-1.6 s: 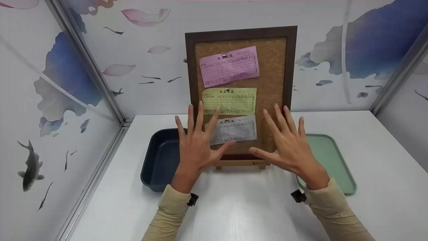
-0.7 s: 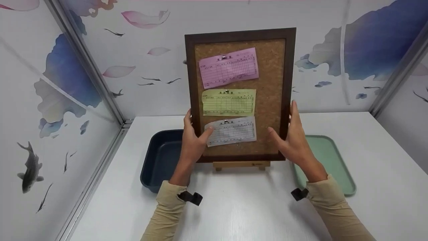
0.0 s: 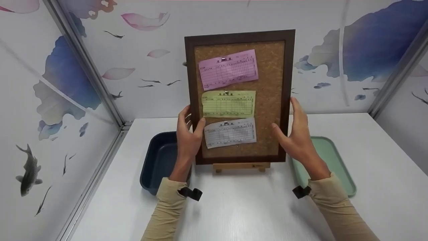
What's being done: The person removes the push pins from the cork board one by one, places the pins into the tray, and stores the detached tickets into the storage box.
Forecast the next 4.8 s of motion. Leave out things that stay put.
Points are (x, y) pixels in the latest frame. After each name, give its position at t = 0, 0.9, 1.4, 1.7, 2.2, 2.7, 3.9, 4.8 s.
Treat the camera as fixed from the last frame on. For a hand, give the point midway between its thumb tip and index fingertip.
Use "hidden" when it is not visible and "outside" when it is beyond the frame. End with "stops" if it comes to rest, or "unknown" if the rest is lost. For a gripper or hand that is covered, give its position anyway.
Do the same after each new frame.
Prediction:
left hand: (201, 112) (198, 81) (207, 70) (207, 70) (207, 72) (207, 72) stops
right hand: (284, 111) (264, 77) (244, 73) (239, 69) (232, 65) (228, 61) stops

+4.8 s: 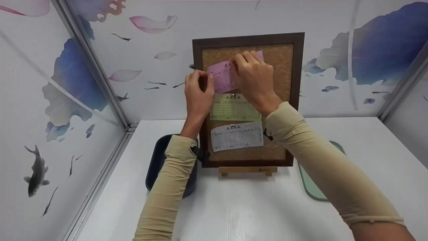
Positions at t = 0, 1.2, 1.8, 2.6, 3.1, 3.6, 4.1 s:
pink paper ticket: (235, 74) (235, 74) (233, 74) (207, 83) (200, 103) (180, 133) (178, 153)
metal push pin: (233, 62) (233, 63) (241, 66) (277, 81) (307, 99) (328, 128) (325, 139)
left hand: (214, 78) (215, 79) (211, 81) (187, 97) (177, 114) (161, 124) (164, 135)
right hand: (236, 65) (236, 65) (245, 70) (280, 87) (311, 104) (329, 128) (327, 139)

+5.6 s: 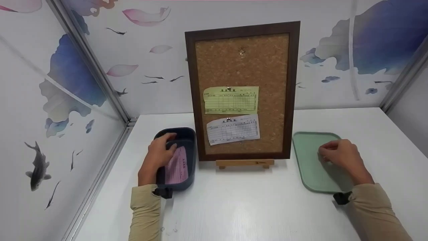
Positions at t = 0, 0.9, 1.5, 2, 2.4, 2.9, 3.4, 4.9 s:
left hand: (180, 140) (189, 136) (194, 133) (196, 124) (196, 115) (205, 111) (211, 101) (209, 99)
right hand: (321, 150) (319, 151) (311, 151) (313, 134) (302, 127) (273, 121) (250, 104) (232, 90)

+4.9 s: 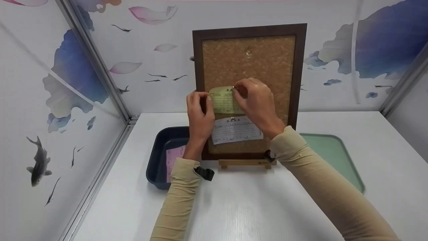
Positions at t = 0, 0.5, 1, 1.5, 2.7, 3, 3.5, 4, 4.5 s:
yellow paper ticket: (235, 100) (234, 100) (235, 100) (235, 100) (226, 98) (223, 98) (216, 103) (202, 109) (183, 119)
metal push pin: (233, 88) (234, 88) (235, 87) (237, 88) (257, 91) (262, 90) (278, 92) (301, 102) (317, 119)
left hand: (214, 98) (214, 98) (214, 98) (214, 99) (203, 99) (200, 100) (194, 106) (180, 111) (163, 116)
right hand: (237, 90) (238, 91) (239, 91) (239, 91) (260, 95) (265, 94) (281, 97) (304, 105) (320, 122)

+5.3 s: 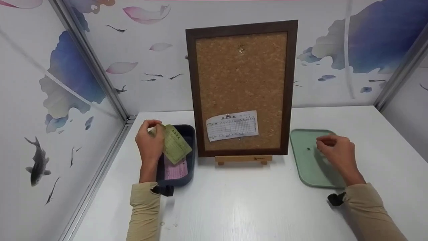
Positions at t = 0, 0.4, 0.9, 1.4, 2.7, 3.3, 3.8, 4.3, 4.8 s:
yellow paper ticket: (172, 143) (169, 151) (173, 158) (176, 161) (172, 160) stops
metal push pin: (317, 141) (317, 145) (318, 145) (316, 147) (312, 149) stops
left hand: (164, 124) (165, 129) (175, 138) (179, 143) (185, 138) (200, 128) (210, 125) (213, 122) (213, 120)
right hand: (319, 140) (319, 146) (320, 146) (319, 147) (317, 142) (304, 127) (278, 131) (253, 128) (239, 122)

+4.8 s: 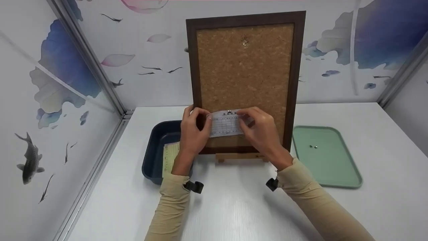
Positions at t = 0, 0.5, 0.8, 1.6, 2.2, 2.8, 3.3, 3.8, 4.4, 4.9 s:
white paper ticket: (234, 122) (233, 122) (233, 122) (233, 122) (233, 122) (233, 122) (234, 123) (228, 120) (221, 118) (216, 119)
metal push pin: (229, 111) (229, 112) (229, 111) (229, 112) (229, 112) (229, 112) (232, 113) (245, 116) (272, 118) (291, 122)
left hand: (214, 116) (214, 116) (214, 116) (214, 116) (214, 116) (214, 117) (213, 117) (207, 115) (200, 111) (194, 111)
right hand: (241, 119) (234, 116) (234, 115) (233, 115) (233, 115) (233, 115) (236, 117) (248, 120) (274, 122) (294, 125)

